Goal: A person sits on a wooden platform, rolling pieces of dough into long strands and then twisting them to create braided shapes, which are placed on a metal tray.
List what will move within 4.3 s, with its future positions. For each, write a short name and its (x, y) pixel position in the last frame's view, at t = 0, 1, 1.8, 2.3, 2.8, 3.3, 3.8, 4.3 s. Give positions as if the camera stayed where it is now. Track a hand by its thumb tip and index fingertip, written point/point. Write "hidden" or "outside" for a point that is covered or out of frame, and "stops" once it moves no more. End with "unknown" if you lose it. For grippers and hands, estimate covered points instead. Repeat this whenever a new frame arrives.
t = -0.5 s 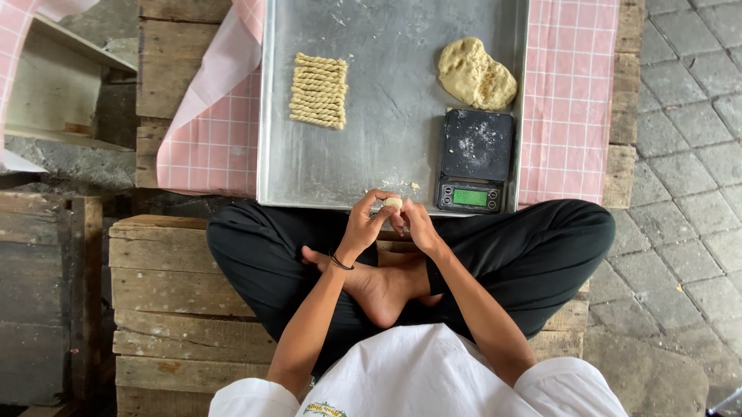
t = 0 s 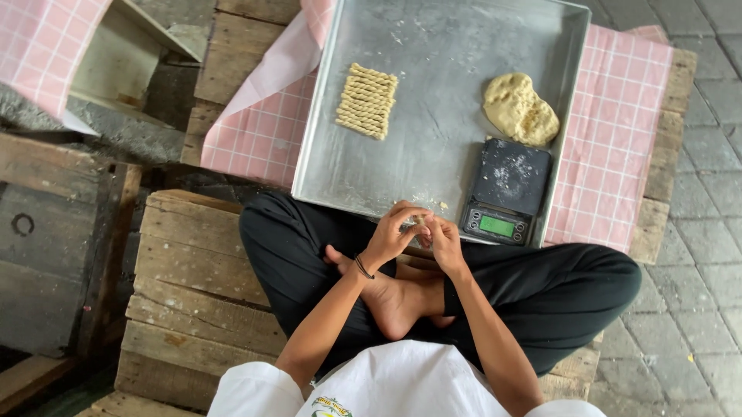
small piece of pale dough: (420, 222) (423, 223) (427, 216) (433, 217) (429, 205) (408, 197) (403, 199) (421, 210)
left hand: (429, 228)/(428, 214) (431, 232)/(435, 215) (421, 215)/(423, 209) (425, 220)/(436, 220) (425, 220)/(434, 208) (409, 211)/(409, 197) (404, 204)/(402, 191) (416, 211)/(422, 200)
right hand: (427, 216)/(429, 239) (432, 217)/(426, 236) (428, 220)/(422, 237) (426, 219)/(429, 236) (428, 213)/(428, 231) (415, 201)/(416, 188) (414, 200)/(407, 196) (422, 211)/(418, 230)

